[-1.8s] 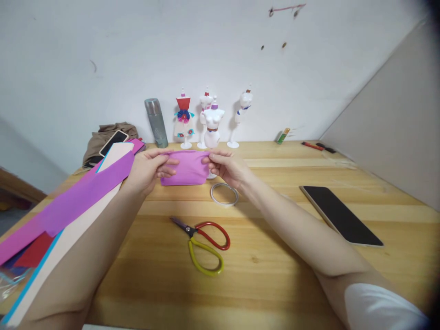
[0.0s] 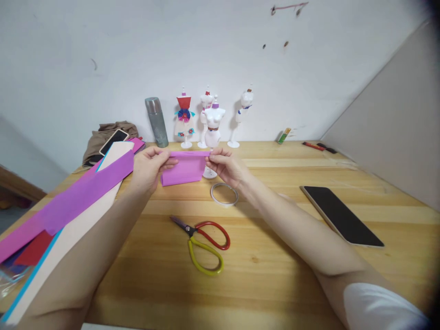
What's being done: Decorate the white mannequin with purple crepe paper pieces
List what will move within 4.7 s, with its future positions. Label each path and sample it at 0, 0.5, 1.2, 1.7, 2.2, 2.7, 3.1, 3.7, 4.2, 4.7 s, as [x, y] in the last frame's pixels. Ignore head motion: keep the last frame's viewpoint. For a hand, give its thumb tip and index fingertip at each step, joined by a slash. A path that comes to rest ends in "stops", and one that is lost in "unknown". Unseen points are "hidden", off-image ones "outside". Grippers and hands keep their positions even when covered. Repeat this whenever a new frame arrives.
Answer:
left hand: [174, 150]/[165, 154] [173, 152]/[165, 152] [173, 153]/[166, 153] [177, 154]/[171, 151] [179, 159]/[176, 150] [172, 155]/[174, 151] [170, 155]/[174, 152] [170, 154]/[168, 155] [170, 153]/[164, 153] [173, 155]/[166, 154]
right hand: [205, 158]/[213, 156] [204, 160]/[211, 157] [205, 158]/[212, 157] [208, 155]/[211, 151] [211, 151]/[214, 146] [211, 152]/[212, 148] [212, 151]/[212, 150] [206, 153]/[212, 154] [209, 152]/[214, 153] [210, 153]/[213, 150]

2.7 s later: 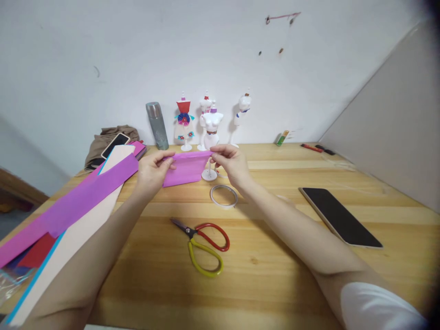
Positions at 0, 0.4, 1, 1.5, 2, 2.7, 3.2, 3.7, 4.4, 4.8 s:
left hand: [172, 159]/[174, 154] [171, 158]/[174, 155] [171, 157]/[168, 158] [170, 157]/[165, 156] [173, 158]/[166, 157] [168, 158]/[171, 155] [167, 157]/[169, 157] [172, 157]/[167, 158] [173, 159]/[167, 159] [175, 164]/[169, 163]
right hand: [210, 155]/[211, 151] [211, 154]/[211, 153] [205, 156]/[211, 157] [208, 155]/[213, 156] [209, 156]/[212, 153] [213, 155]/[209, 151] [212, 154]/[212, 154] [210, 155]/[213, 154] [210, 158]/[213, 159] [209, 159]/[213, 160]

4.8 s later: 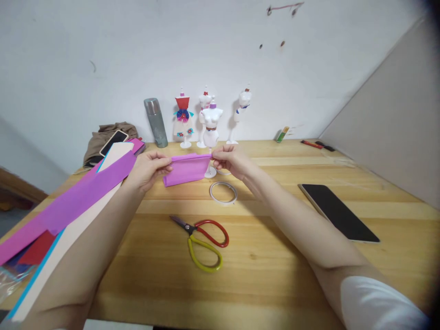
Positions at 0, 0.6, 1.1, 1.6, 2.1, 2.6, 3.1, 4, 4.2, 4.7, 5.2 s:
right hand: [209, 156]/[212, 157] [207, 159]/[213, 160] [209, 159]/[214, 160] [212, 157]/[216, 158] [210, 157]/[216, 157] [211, 155]/[216, 155] [213, 151]/[218, 150] [216, 150]/[214, 151] [212, 153]/[214, 152] [207, 152]/[214, 154] [208, 156]/[215, 157]

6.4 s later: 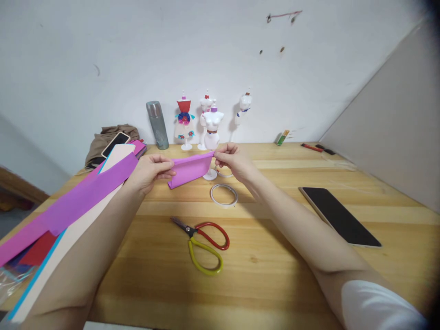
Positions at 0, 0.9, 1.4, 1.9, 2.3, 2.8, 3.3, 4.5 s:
small purple crepe paper sheet: [190, 170] [192, 172] [190, 175] [190, 177] [187, 182] [197, 221] [215, 227] [191, 211]
left hand: [177, 164]/[171, 164] [178, 164]/[170, 164] [178, 168]/[167, 168] [179, 173]/[176, 160] [175, 160]/[178, 158] [202, 187]/[209, 185] [208, 203]/[216, 185] [163, 192]/[154, 193]
right hand: [211, 155]/[217, 155] [210, 156]/[210, 153] [209, 160]/[212, 158] [207, 163]/[208, 160] [204, 165]/[207, 162] [222, 183]/[220, 182] [232, 185]/[229, 184] [216, 191]/[212, 189]

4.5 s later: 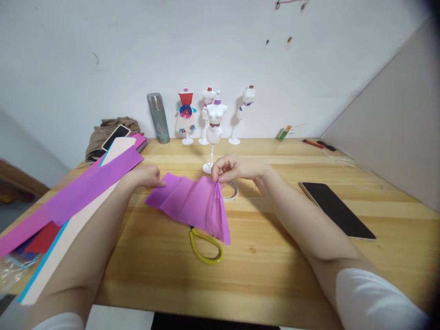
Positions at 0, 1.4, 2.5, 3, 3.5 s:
small purple crepe paper sheet: [192, 204] [186, 175] [183, 168] [180, 165] [180, 163]
left hand: [164, 185]/[155, 186] [186, 174]/[185, 177] [185, 158]/[180, 154] [178, 150]/[177, 147] [178, 150]/[179, 146]
right hand: [218, 184]/[214, 182] [199, 165]/[202, 165] [203, 158]/[207, 159] [199, 239]/[192, 225] unknown

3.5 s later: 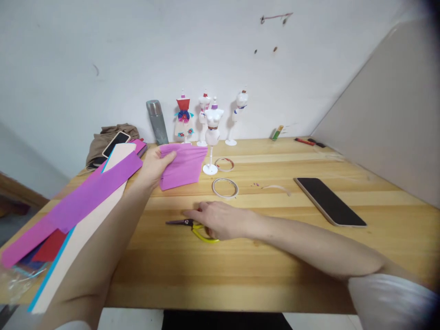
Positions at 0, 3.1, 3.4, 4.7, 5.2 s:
small purple crepe paper sheet: [183, 165] [187, 181] stops
left hand: [182, 153]/[182, 149] [182, 171]/[188, 163] [182, 171]/[189, 166] [180, 173]/[186, 169] [180, 173]/[185, 170]

